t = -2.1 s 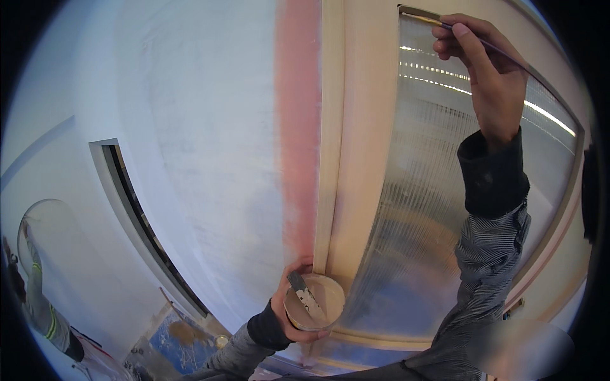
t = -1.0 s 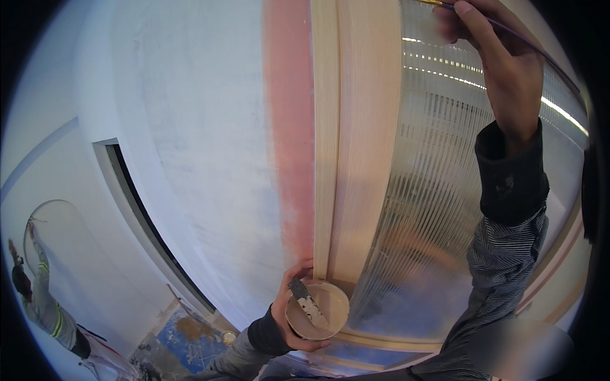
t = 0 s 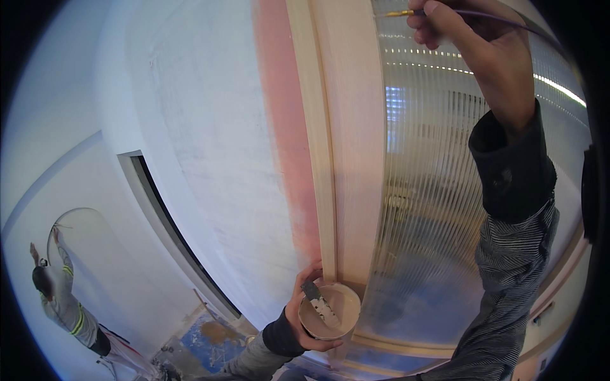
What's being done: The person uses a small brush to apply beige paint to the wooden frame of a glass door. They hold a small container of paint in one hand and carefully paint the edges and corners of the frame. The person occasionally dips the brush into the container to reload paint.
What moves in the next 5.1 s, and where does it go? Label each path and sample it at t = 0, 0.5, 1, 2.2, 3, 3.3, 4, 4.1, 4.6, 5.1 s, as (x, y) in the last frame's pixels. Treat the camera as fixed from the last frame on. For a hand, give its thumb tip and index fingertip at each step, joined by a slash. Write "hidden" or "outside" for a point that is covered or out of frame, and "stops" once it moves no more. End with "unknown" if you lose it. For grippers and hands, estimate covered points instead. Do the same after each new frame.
thin purple paintbrush: (478, 13) (475, 12) (477, 14) (476, 14) (469, 23) (476, 26) (474, 32) (472, 30) (478, 25) (480, 30)
small tub of beige paint with stirrer: (330, 311) (328, 313) (330, 312) (328, 313) (326, 312) (327, 313) (337, 313) (338, 314) stops
left hand: (339, 342)/(334, 279) (338, 342)/(333, 282) (339, 342)/(334, 283) (339, 342)/(333, 283) (335, 344)/(321, 272) (336, 342)/(331, 285) (349, 343)/(343, 287) (350, 343)/(343, 287) (352, 344)/(347, 290) (351, 345)/(347, 291)
right hand: (427, 8)/(414, 8) (420, 12)/(410, 13) (422, 14)/(410, 14) (423, 9)/(407, 6) (426, 31)/(416, 28) (423, 30)/(414, 32) (429, 29)/(412, 17) (429, 27)/(411, 15) (435, 19)/(414, 4) (445, 31)/(424, 19)

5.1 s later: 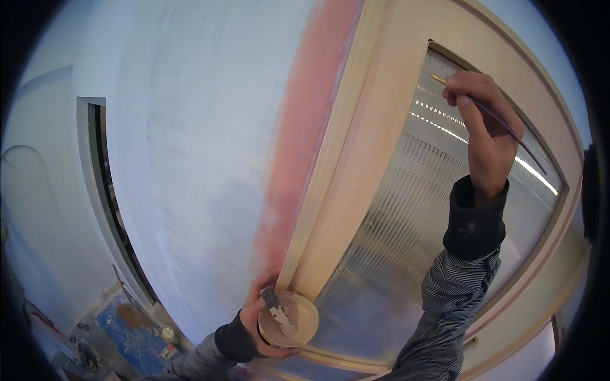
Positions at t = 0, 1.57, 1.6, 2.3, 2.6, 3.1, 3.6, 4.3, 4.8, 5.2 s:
thin purple paintbrush: (489, 111) (356, 293) (355, 293) (360, 291) (382, 290) (498, 148) (499, 132) (497, 135) (495, 138) (494, 141)
left hand: (297, 350)/(295, 296) (302, 349)/(299, 289) (302, 349)/(299, 289) (304, 350)/(302, 289) (305, 346)/(298, 288) (300, 343)/(288, 273) (299, 344)/(296, 291) stops
right hand: (461, 100)/(452, 85) (326, 312)/(326, 308) (326, 310)/(326, 307) (330, 312)/(336, 308) (363, 295)/(363, 296) (490, 138)/(479, 128) (482, 119)/(474, 107) (479, 124)/(474, 108) (478, 128)/(469, 114) (477, 130)/(468, 116)

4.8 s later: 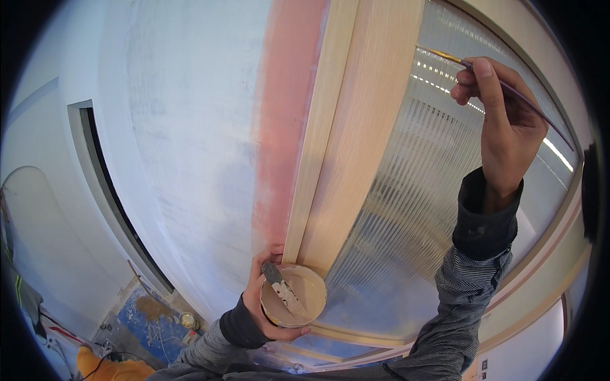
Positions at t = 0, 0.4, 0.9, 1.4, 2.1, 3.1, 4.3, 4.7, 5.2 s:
thin purple paintbrush: (503, 85) (503, 88) (501, 93) (500, 96) (498, 98) (501, 87) (503, 91) (505, 100) (504, 103)
left hand: (306, 329)/(298, 270) (305, 328)/(298, 269) (306, 328)/(298, 270) (305, 327)/(298, 270) (305, 329)/(291, 264) (303, 328)/(295, 270) (303, 326)/(274, 247) (304, 327)/(281, 250) (302, 327)/(288, 262)
right hand: (481, 72)/(468, 56) (479, 74)/(467, 58) (472, 82)/(465, 68) (471, 83)/(461, 68) (472, 87)/(465, 65) (477, 72)/(467, 50) (468, 73)/(458, 51) (467, 79)/(457, 61) (464, 84)/(453, 69)

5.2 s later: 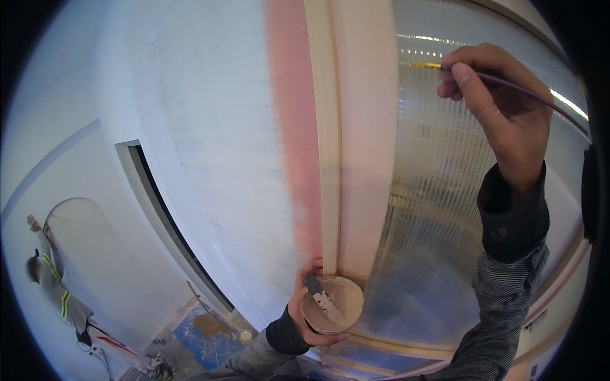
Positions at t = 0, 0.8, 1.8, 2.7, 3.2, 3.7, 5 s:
thin purple paintbrush: (505, 83) (501, 92) (502, 87) (497, 69) (494, 69) (490, 62) (516, 105)
left hand: (343, 337)/(333, 276) (341, 339)/(329, 272) (341, 337)/(322, 266) (344, 338)/(338, 280) (342, 337)/(336, 280) (343, 338)/(337, 280) (348, 344)/(341, 285)
right hand: (460, 77)/(445, 63) (456, 84)/(444, 78) (459, 75)/(446, 65) (462, 61)/(444, 36) (458, 66)/(440, 41) (456, 53)/(437, 33) (477, 101)/(462, 91)

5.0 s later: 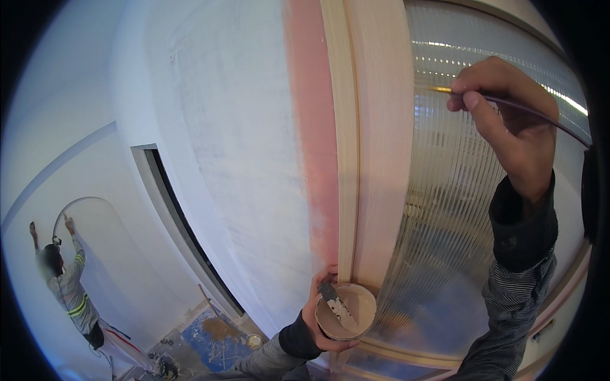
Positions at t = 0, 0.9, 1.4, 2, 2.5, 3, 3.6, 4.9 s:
thin purple paintbrush: (510, 103) (485, 81) (493, 96) (516, 112) (456, 175) (460, 176) (464, 152) (484, 170)
small tub of beige paint with stirrer: (346, 311) (339, 301) (340, 306) (345, 312) (345, 306) (346, 308) (344, 308) (364, 308)
left hand: (355, 343)/(352, 284) (350, 332)/(345, 272) (350, 337)/(345, 275) (354, 341)/(352, 286) (353, 339)/(351, 281) (351, 338)/(352, 284) (350, 336)/(351, 280) (366, 337)/(372, 284)
right hand: (473, 102)/(458, 93) (451, 84)/(435, 76) (457, 101)/(441, 93) (517, 128)/(496, 82) (440, 185)/(439, 183) (444, 172)/(439, 175) (416, 126)/(445, 150) (445, 138)/(466, 174)

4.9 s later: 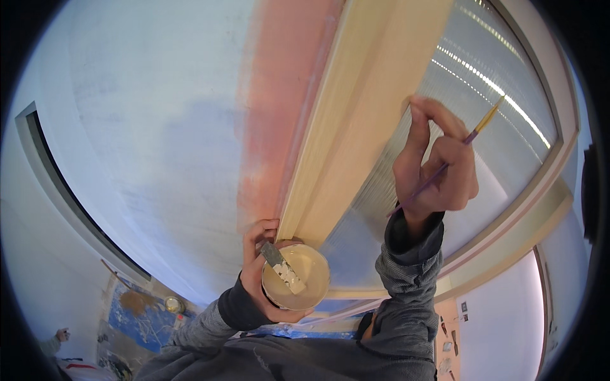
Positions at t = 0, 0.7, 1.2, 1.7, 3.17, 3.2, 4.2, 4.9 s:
thin purple paintbrush: (455, 158) (429, 188) (429, 189) (435, 180) (425, 191) (423, 192) (435, 191) (460, 175)
small tub of beige paint with stirrer: (295, 277) (278, 289) stops
left hand: (307, 306)/(298, 249) (290, 317)/(282, 259) (292, 317)/(276, 256) (290, 318)/(270, 248) (296, 315)/(283, 260) stops
right hand: (414, 108)/(434, 155) (390, 136)/(407, 187) (393, 132)/(406, 183) (403, 121)/(414, 178) (393, 131)/(406, 175) (389, 140)/(401, 178) (392, 148)/(414, 187) (401, 125)/(439, 176)

